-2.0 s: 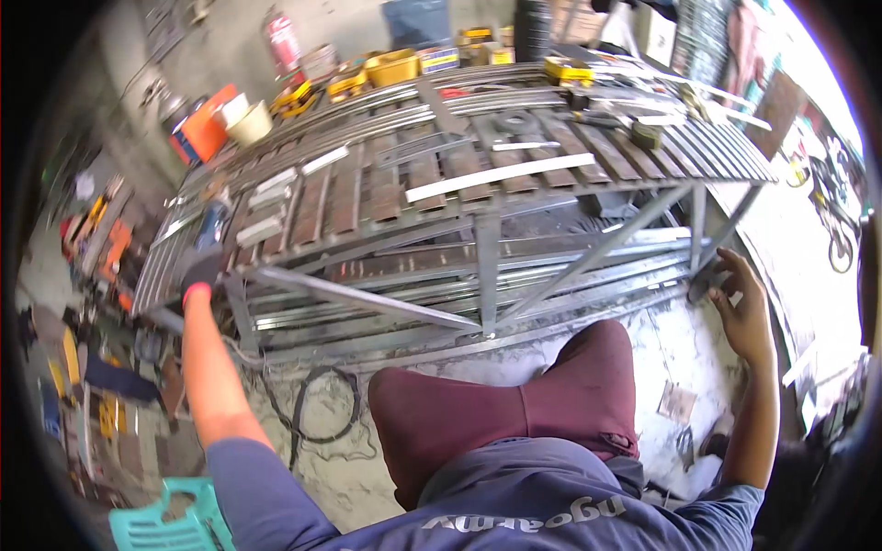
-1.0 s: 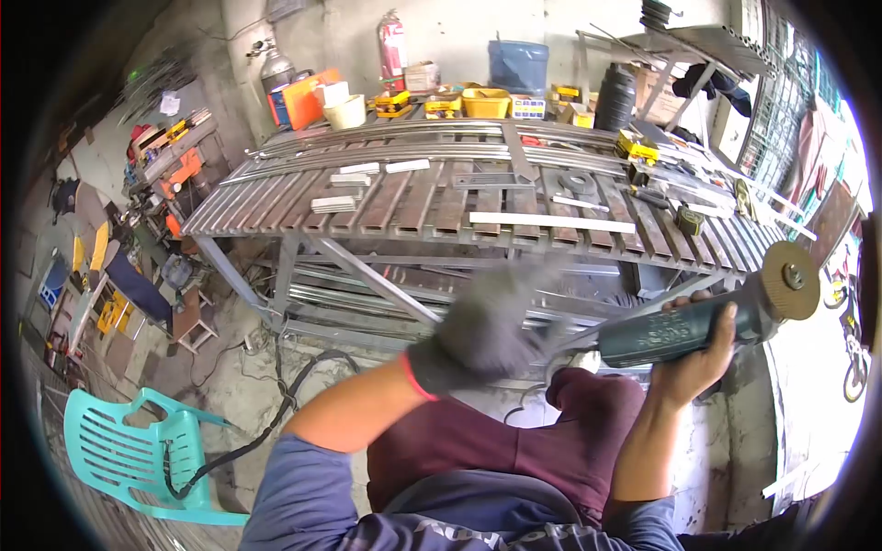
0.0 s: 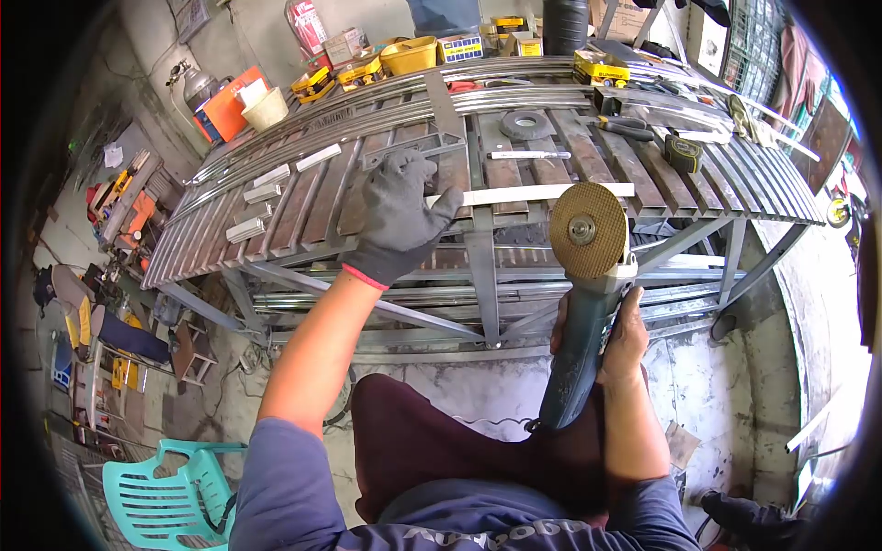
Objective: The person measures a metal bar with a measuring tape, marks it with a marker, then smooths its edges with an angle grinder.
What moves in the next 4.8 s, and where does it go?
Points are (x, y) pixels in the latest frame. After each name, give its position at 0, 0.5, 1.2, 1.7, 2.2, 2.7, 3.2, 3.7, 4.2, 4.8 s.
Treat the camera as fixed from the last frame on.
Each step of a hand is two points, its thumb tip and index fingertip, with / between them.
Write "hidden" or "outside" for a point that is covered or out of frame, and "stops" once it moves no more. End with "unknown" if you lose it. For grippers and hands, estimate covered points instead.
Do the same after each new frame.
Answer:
angle grinder: (588, 306) (588, 293) (584, 290) (549, 287) (537, 286) stops
long metal angle bar: (531, 193) (499, 196) (499, 196) (521, 190) (522, 199) stops
left hand: (457, 192)/(434, 175) (565, 394)/(569, 345) (467, 229)/(443, 237) (460, 204)/(428, 205) (463, 204)/(428, 211) stops
right hand: (646, 286)/(569, 295) (655, 298)/(568, 288) (557, 311)/(575, 283) (525, 306)/(550, 291) (511, 304)/(542, 290) stops

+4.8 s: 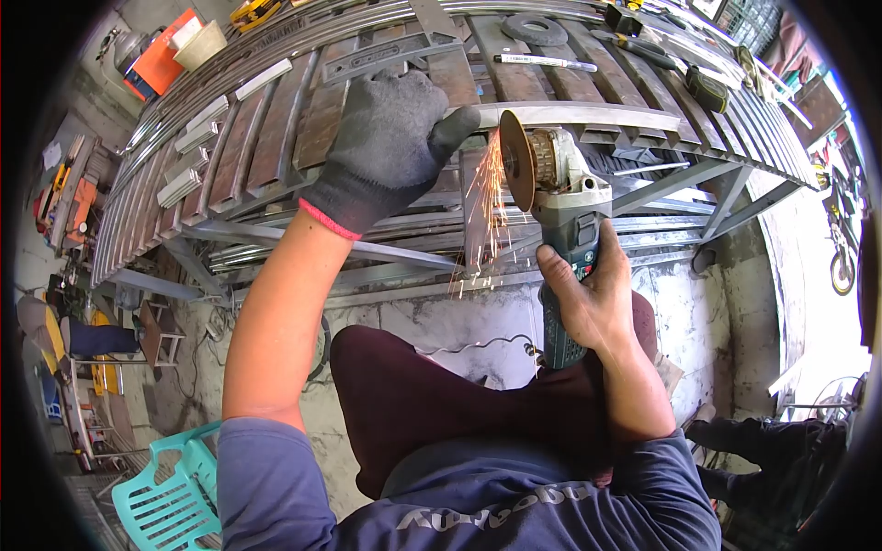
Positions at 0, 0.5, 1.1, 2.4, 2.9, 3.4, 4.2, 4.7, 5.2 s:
left hand: (486, 119)/(421, 130) (492, 125)/(421, 128) (482, 125)/(424, 126) (435, 133)/(429, 124) (448, 131)/(431, 125) (447, 131)/(431, 125) (459, 125)/(434, 119) (449, 134)/(431, 125) (482, 129)/(428, 125)
right hand: (540, 250)/(571, 234) (542, 251)/(563, 235) (543, 246)/(566, 230) (549, 235)/(566, 218) (548, 232)/(564, 215) (549, 239)/(567, 221) (545, 248)/(569, 224) stops

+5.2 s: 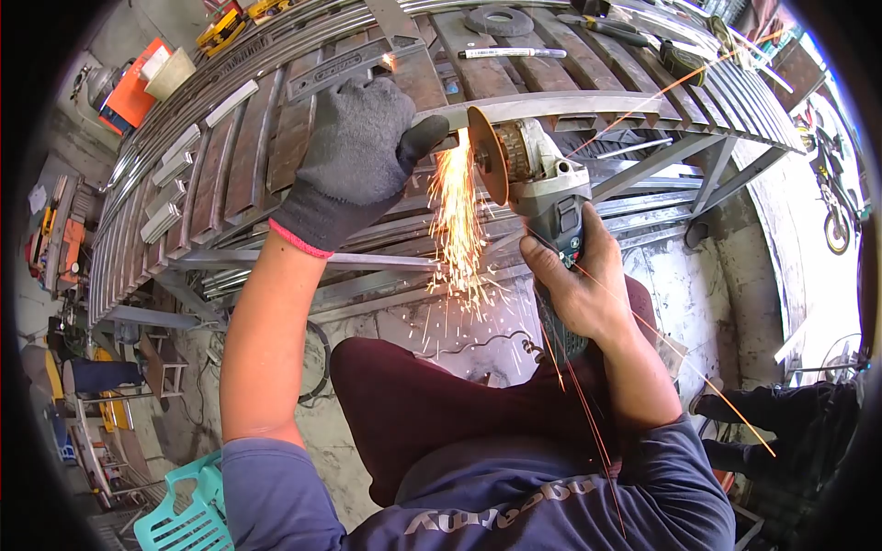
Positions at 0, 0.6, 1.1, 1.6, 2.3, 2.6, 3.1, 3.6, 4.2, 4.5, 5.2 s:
left hand: (450, 131)/(396, 132) (422, 137)/(398, 130) (423, 133)/(396, 131) (438, 131)/(406, 128) (460, 124)/(411, 140) (454, 125)/(422, 128) (444, 128)/(416, 126) (432, 134)/(423, 124) (429, 130)/(417, 122) (428, 135)/(423, 124) (437, 127)/(417, 125)

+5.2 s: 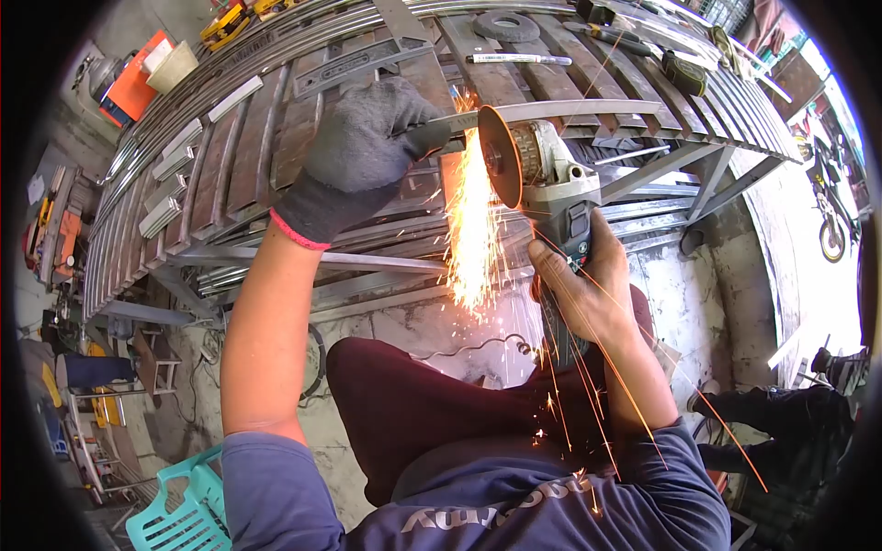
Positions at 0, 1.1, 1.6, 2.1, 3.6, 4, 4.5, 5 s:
angle grinder: (558, 220) (556, 217) (556, 215) (561, 213) (627, 253) (504, 398) (168, 354) (112, 214)
long metal angle bar: (537, 109) (536, 108) (536, 108) (552, 104) stops
left hand: (446, 130)/(425, 128) (443, 131)/(421, 130) (445, 133)/(425, 130) (449, 134)/(432, 129) (516, 350)/(498, 295) (509, 370)/(491, 315) (254, 331)/(198, 304) (115, 252)/(109, 251)
right hand: (532, 245)/(556, 221) (531, 243)/(554, 217) (532, 242)/(562, 219) (535, 239)/(558, 212) (583, 263)/(581, 233) (496, 362)/(505, 280) (411, 361)/(405, 265) (429, 337)/(411, 288)

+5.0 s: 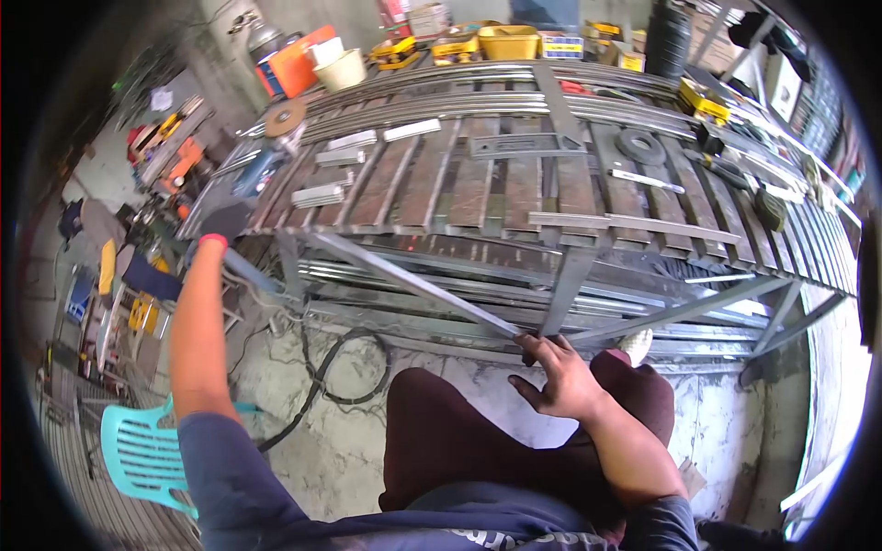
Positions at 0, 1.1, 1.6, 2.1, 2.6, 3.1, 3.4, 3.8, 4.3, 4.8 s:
angle grinder: (259, 168) (274, 184) stops
short metal angle piece: (568, 219) (568, 219) (569, 236) (439, 123) (409, 117) (416, 122) (416, 125) (417, 124) (420, 124) (413, 127)
left hand: (251, 200)/(243, 196) (427, 193)/(438, 140) (560, 249)/(573, 211) (447, 143)/(437, 122) (419, 126)/(403, 116) (417, 131)/(404, 119) (411, 133)/(404, 123) (417, 127)/(408, 117) (420, 130)/(413, 120) (665, 236)/(696, 204)
right hand: (516, 382)/(519, 339) (524, 377)/(526, 356) (542, 381)/(547, 364) (548, 389)/(553, 368) (537, 384)/(541, 365) (528, 381)/(532, 363) (530, 382)/(533, 363) (532, 382)/(535, 364) (532, 384)/(535, 363) (532, 392)/(538, 368)

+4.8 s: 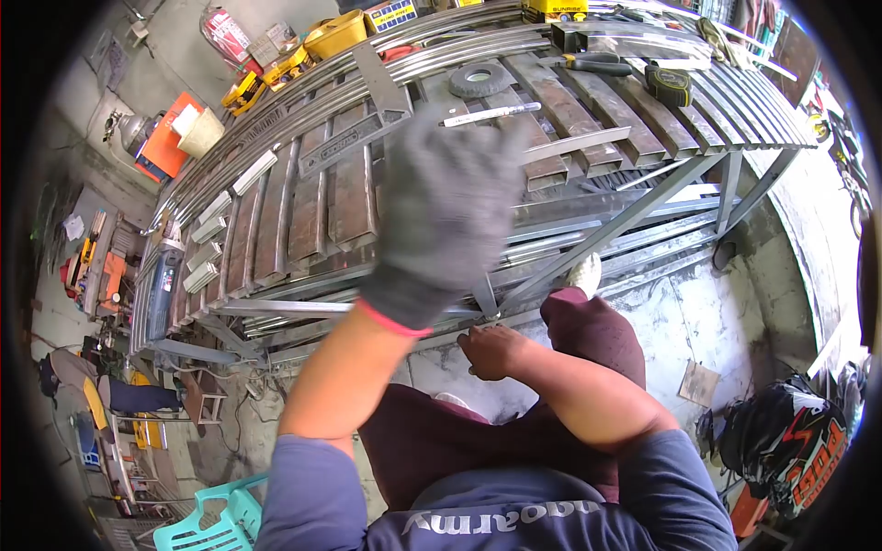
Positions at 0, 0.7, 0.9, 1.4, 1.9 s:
long metal angle bar: (558, 146) (515, 148) (498, 148) (456, 166) (427, 177)
left hand: (503, 174)/(525, 118) (538, 134)/(509, 119) (546, 149)/(494, 124) (466, 160)/(445, 159) (330, 185)/(318, 145)
right hand: (474, 373)/(472, 347) (484, 368)/(484, 343) (484, 370)/(484, 344) (488, 369)/(488, 345) (531, 340)/(535, 312)

